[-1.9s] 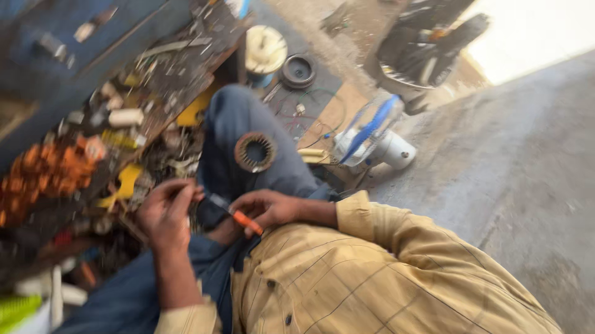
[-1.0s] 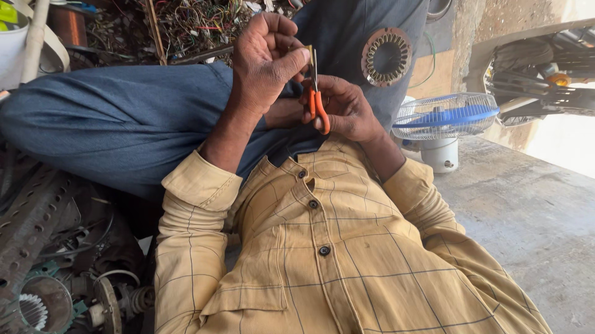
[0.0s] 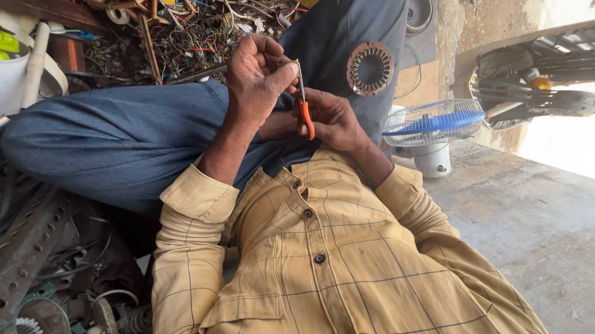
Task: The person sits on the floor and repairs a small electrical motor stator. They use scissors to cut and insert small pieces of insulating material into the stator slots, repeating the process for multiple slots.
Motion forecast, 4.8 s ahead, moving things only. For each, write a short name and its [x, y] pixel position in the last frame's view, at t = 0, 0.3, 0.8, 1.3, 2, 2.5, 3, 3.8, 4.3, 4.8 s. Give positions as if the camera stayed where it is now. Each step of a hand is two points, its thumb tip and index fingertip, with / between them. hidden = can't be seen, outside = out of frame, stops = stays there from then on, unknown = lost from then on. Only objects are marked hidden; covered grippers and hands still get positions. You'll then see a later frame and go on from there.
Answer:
orange-handled scissors: [303, 104] [304, 103] [307, 101] [305, 101] [334, 145] [327, 140] stops
small yellow insulation piece: [297, 63] [297, 63] [300, 66] [296, 71] hidden hidden hidden [328, 119] [334, 114] [328, 107]
left hand: [292, 64]/[279, 49] [293, 65]/[280, 51] [297, 69]/[284, 54] [296, 71]/[285, 56] [277, 60]/[278, 53] [344, 127]/[353, 111] [312, 117]/[312, 110] [323, 121]/[325, 114] [334, 118]/[338, 112] [327, 104]/[328, 100]
right hand: [304, 130]/[294, 92] [304, 133]/[294, 91] [305, 129]/[297, 90] [304, 126]/[297, 87] [335, 159]/[339, 155] [334, 116]/[321, 105] [330, 119]/[332, 112] [332, 121]/[326, 118] [336, 118]/[328, 113] [334, 111]/[330, 109]

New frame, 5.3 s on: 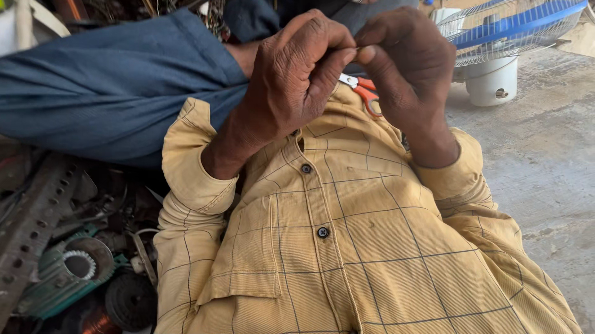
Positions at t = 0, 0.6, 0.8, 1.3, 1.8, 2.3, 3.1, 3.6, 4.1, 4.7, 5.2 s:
small yellow insulation piece: [357, 49] [349, 52] [343, 58] [341, 80] hidden hidden hidden hidden hidden [344, 61] [348, 54]
left hand: [354, 48]/[346, 44] [343, 54]/[338, 52] [334, 58]/[331, 57] [326, 91]/[329, 73] [364, 278]/[368, 268] outside [395, 326]/[401, 327] [400, 313]/[403, 316] [354, 157]/[354, 154] [332, 71]/[331, 61] [344, 70]/[349, 42]
right hand: [362, 49]/[368, 40] [354, 54]/[359, 48] [352, 59]/[353, 56] [355, 80]/[357, 71] [401, 244]/[393, 210] outside outside outside [378, 121]/[371, 115] [359, 55]/[362, 48] [354, 64]/[361, 56]

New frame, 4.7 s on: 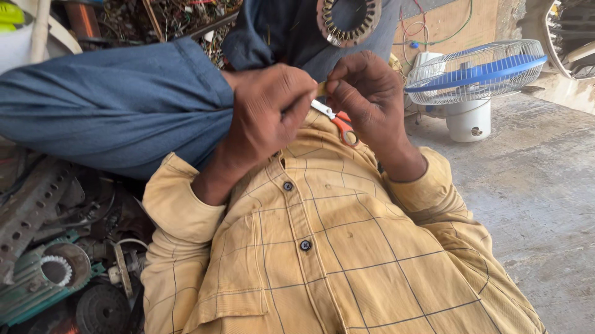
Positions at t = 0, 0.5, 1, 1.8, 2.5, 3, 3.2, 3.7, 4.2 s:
round slotted motor stator: [349, 14] [349, 14] [349, 14] [349, 35] [346, 36] [348, 33] stops
small yellow insulation piece: [322, 88] [326, 82] [310, 56] hidden hidden [316, 28] [317, 27] [326, 29] hidden
left hand: [311, 97]/[310, 88] [322, 96]/[325, 72] [308, 61]/[305, 47] [314, 38]/[311, 35] [305, 39]/[320, 26] [312, 39]/[315, 17] [313, 31]/[314, 17] [317, 33]/[325, 19] [322, 30]/[324, 23]
right hand: [335, 84]/[338, 78] [331, 92]/[337, 85] [320, 51]/outside [366, 61]/[358, 14] [355, 66]/[356, 1] [360, 58]/[358, 10] [365, 56]/[360, 19] [361, 61]/[358, 12] [363, 59]/[357, 13]

